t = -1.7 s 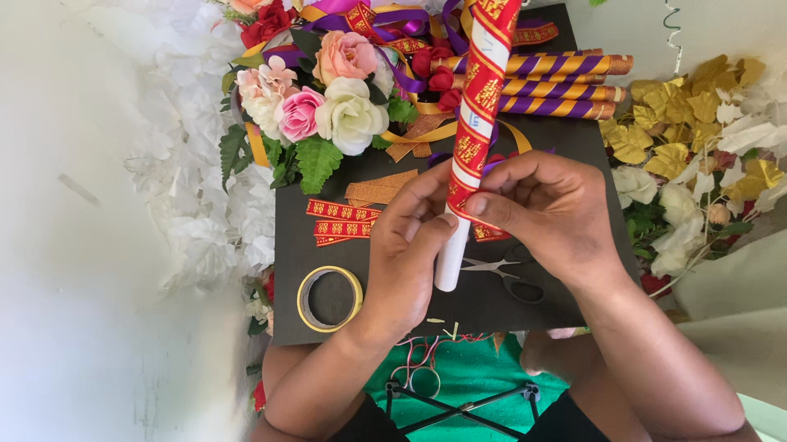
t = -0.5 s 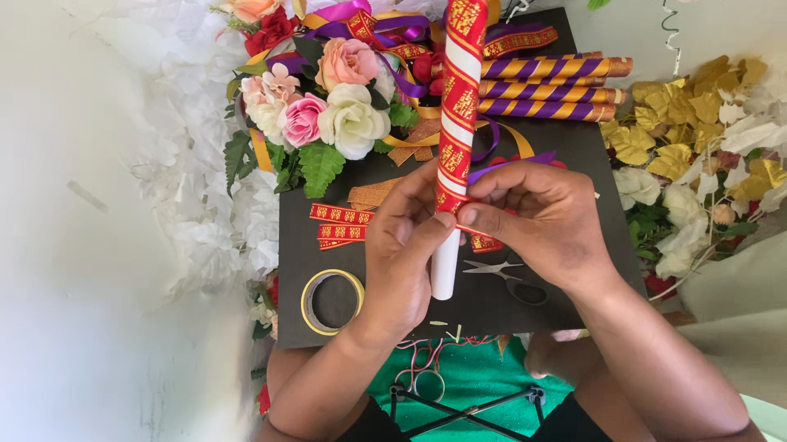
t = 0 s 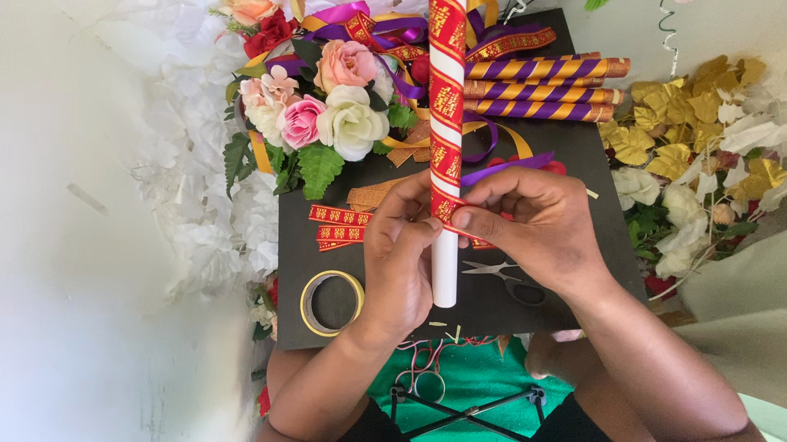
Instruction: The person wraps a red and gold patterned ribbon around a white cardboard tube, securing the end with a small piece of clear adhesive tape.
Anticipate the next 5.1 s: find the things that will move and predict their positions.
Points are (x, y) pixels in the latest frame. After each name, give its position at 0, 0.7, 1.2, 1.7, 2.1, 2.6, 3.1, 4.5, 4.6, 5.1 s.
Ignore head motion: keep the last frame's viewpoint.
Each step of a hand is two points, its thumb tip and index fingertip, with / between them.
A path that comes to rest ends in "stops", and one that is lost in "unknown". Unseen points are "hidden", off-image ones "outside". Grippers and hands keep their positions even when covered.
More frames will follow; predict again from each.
white cardboard tube: (445, 141) (432, 142) (420, 146) (409, 136) (418, 129) (407, 126) (412, 125) (396, 126) (396, 126) (382, 128)
red and gold patterned ribbon: (445, 155) (432, 165) (420, 165) (413, 163) (418, 137) (409, 133) (415, 135) (401, 141) (401, 141) (390, 148)
left hand: (440, 221)/(444, 179) (427, 196)/(434, 182) (416, 183)/(425, 174) (423, 186)/(417, 169) (420, 184)/(425, 161) (420, 183)/(425, 154) (417, 186)/(426, 158) (409, 184)/(412, 153) (410, 186)/(411, 155) (393, 176)/(400, 149)
right hand: (453, 219)/(464, 209) (442, 224)/(450, 217) (438, 221)/(451, 225) (435, 218)/(442, 212) (431, 218)/(440, 211) (433, 216)/(440, 212) (430, 219)/(442, 210) (433, 225)/(440, 207) (434, 224)/(440, 209) (437, 226)/(438, 203)

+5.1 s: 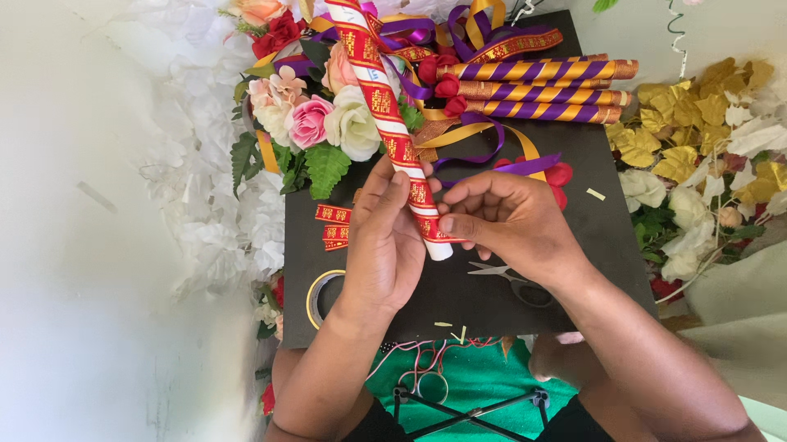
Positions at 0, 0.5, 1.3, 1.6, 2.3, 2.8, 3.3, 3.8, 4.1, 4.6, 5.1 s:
white cardboard tube: (391, 128) (387, 127) (370, 123) (405, 123) (414, 135) (409, 162) (420, 171) (425, 152) (435, 147) (443, 147) (455, 145)
red and gold patterned ribbon: (398, 147) (395, 149) (372, 128) (404, 114) (421, 147) (417, 176) (423, 177) (425, 149) (436, 150) (445, 152) (457, 157)
small piece of tape: (464, 333) (464, 333) (464, 333) (464, 333) (464, 333) (464, 333) (455, 337) (517, 249) (510, 236) (495, 235) (483, 233)
left hand: (402, 175)/(409, 148) (404, 177)/(411, 150) (382, 185)/(390, 150) (408, 179)/(414, 128) (468, 211)/(454, 152) (440, 207)/(432, 158) (445, 210)/(438, 167) (461, 220)/(459, 166) (471, 231)/(468, 172) (467, 232)/(470, 176) (474, 230)/(478, 185)
right hand: (445, 225)/(446, 202) (443, 232)/(438, 202) (426, 238)/(415, 223) (441, 228)/(431, 208) (468, 194)/(475, 188) (470, 345)/(464, 334) (459, 333)/(462, 339) (529, 247)/(530, 245) (507, 255)/(514, 245) (498, 242)/(495, 230) (490, 234)/(488, 235)

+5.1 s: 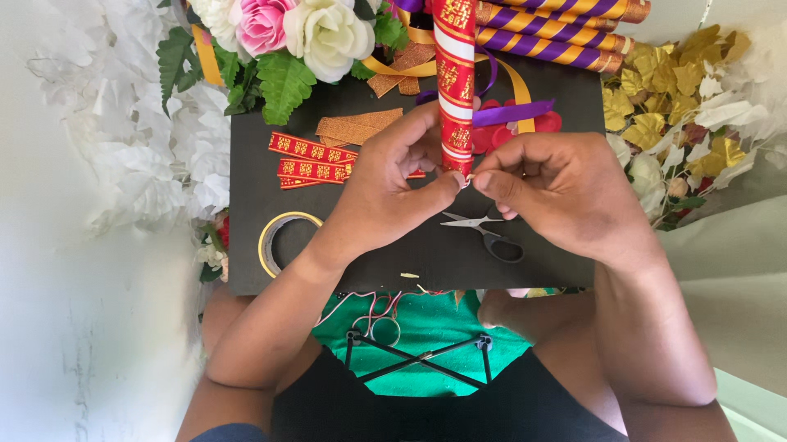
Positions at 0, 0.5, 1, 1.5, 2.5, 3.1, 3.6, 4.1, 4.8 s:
white cardboard tube: (455, 61) (469, 62) (457, 56) (449, 53) (469, 61) (508, 73) (509, 70) (413, 139) (385, 170)
red and gold patterned ribbon: (455, 79) (467, 93) (459, 82) (453, 91) (470, 45) (508, 69) (509, 66) (416, 145) (386, 174)
small piece of tape: (470, 178) (472, 182) (473, 179) (465, 189) (458, 222) (481, 248) hidden hidden hidden
left hand: (464, 173)/(476, 117) (471, 180)/(488, 132) (478, 179)/(487, 133) (466, 185)/(485, 141) (466, 207)/(509, 137) (479, 250)/(527, 180) (486, 221)/(484, 155) (319, 64)/(362, 46) (308, 56)/(392, 53)
right hand: (478, 180)/(476, 181) (474, 178)/(491, 194) (473, 173)/(489, 185) (469, 185)/(474, 184) (484, 209)/(498, 206) (580, 136)/(537, 115) (503, 130)/(491, 113) (442, 199)/(420, 184) (420, 226)/(383, 220)

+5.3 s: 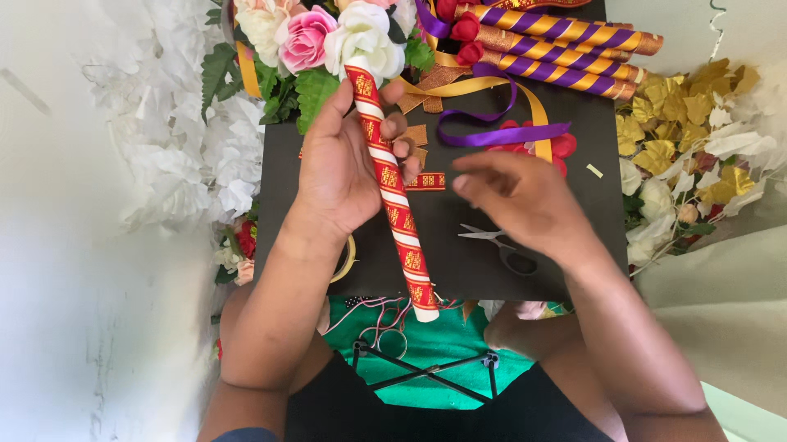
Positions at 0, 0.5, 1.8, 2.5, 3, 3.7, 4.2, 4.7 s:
white cardboard tube: (389, 182) (407, 183) (409, 191) (407, 183) (393, 180) (378, 186) (400, 151) (421, 127)
red and gold patterned ribbon: (389, 178) (405, 173) (416, 207) (414, 195) (402, 195) (387, 210) (407, 181) (422, 136)
purple satin ribbon: (504, 136) (504, 136) (504, 136) (563, 81) (521, 149) stops
left hand: (350, 81)/(405, 89) (375, 93)/(411, 104) (388, 115)/(405, 105) (372, 94)/(386, 86) (346, 88)/(367, 78) (321, 83)/(355, 58) (414, 153)/(408, 97) (429, 179)/(443, 133)
right hand: (459, 183)/(453, 171) (518, 131)/(509, 105) unknown

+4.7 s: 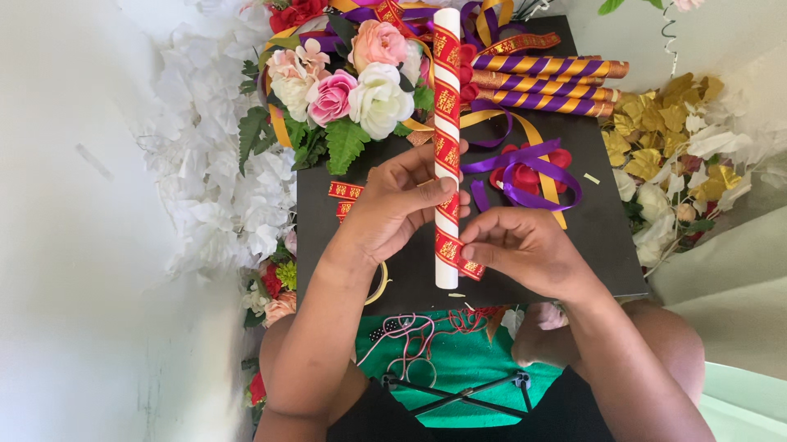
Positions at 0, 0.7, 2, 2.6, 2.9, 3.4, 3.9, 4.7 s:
white cardboard tube: (446, 150) (441, 140) (438, 130) (417, 126) (414, 128) (425, 123) (411, 123) (408, 121)
red and gold patterned ribbon: (446, 157) (443, 162) (441, 156) (416, 123) (413, 124) (425, 126) (411, 123) (409, 126)
left hand: (461, 189)/(463, 153) (440, 154)/(465, 129) (432, 151)/(456, 134) (415, 148)/(451, 121) (424, 152)/(439, 138) (422, 143)/(453, 117) (405, 139)/(440, 113) (401, 141)/(442, 110)
right hand: (463, 254)/(460, 243) (468, 243)/(467, 225) (463, 238)/(465, 218) (467, 237)/(466, 209) (462, 245)/(462, 212) (447, 238)/(455, 211) (479, 229)/(454, 225) (452, 236)/(450, 239)

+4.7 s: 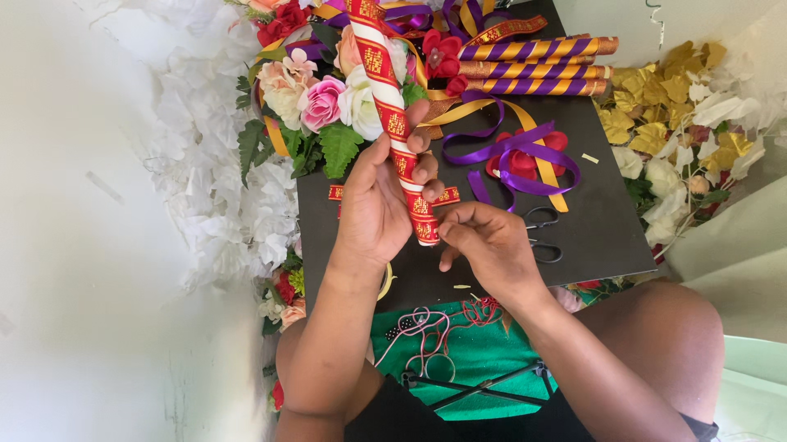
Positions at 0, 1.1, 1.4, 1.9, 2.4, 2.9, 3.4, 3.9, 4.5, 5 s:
white cardboard tube: (392, 118) (386, 117) (375, 118) (361, 124) (361, 118) (362, 115) (362, 150) (389, 132) (414, 143) (455, 156)
red and gold patterned ribbon: (393, 123) (392, 134) (384, 137) (370, 144) (375, 139) (370, 132) (368, 161) (392, 135) (414, 143) (462, 158)
left hand: (385, 138)/(425, 104) (380, 144)/(417, 107) (370, 149)/(407, 106) (353, 150)/(396, 105) (348, 147)/(397, 109) (381, 147)/(387, 112) (309, 120)/(341, 95) (372, 98)/(354, 101) (383, 98)/(398, 75) (445, 120)/(440, 104)
right hand: (448, 227)/(447, 231) (434, 232)/(443, 234) (433, 225)/(444, 236) (471, 226)/(448, 197) (441, 230)/(444, 225) (425, 236)/(435, 200) (444, 250)/(426, 245) (431, 195)/(429, 167) (468, 150)/(440, 116) (470, 162)/(477, 154)

